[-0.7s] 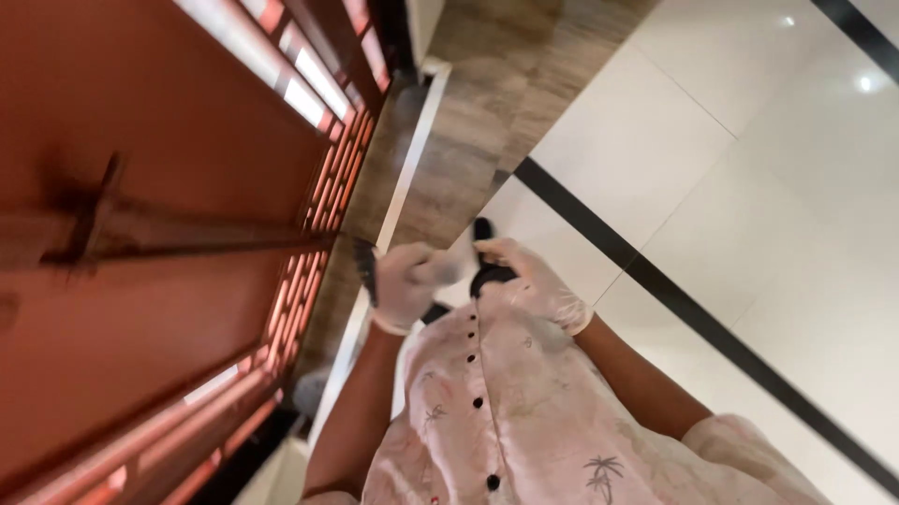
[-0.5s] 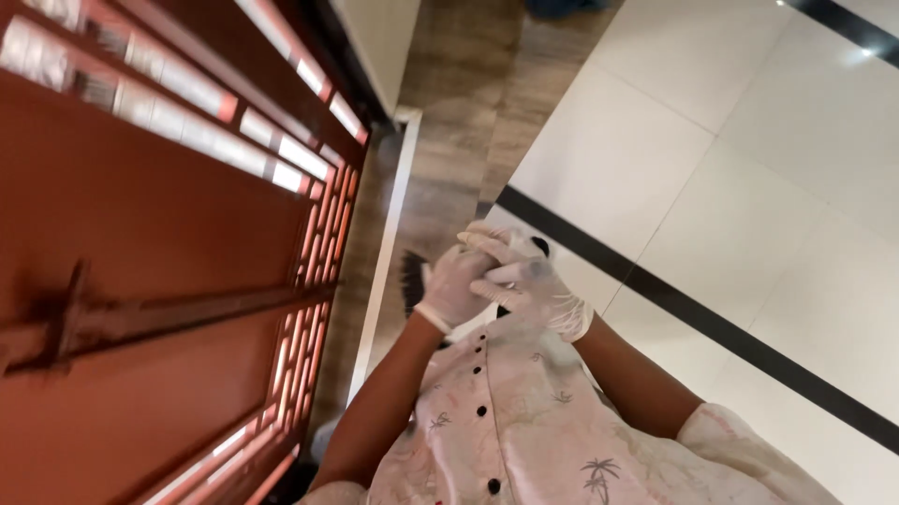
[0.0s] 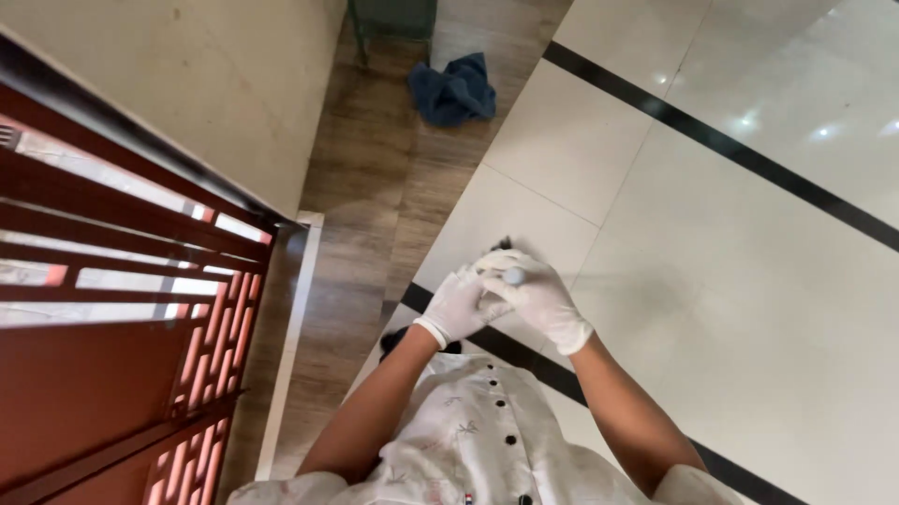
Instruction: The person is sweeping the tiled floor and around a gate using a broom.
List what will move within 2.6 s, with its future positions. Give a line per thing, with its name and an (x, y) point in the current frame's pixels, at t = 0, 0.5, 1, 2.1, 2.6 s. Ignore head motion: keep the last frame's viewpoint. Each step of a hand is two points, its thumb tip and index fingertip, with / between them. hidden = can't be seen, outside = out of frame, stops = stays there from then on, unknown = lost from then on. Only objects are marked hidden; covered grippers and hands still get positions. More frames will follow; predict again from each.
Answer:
broom with silver handle and black bristles: (503, 274) (574, 84) outside outside outside
left hand: (505, 308)/(500, 282) (506, 148)/(485, 116) (551, 4)/(533, 4) outside outside
right hand: (488, 287)/(484, 271) (562, 70)/(563, 71) outside outside outside

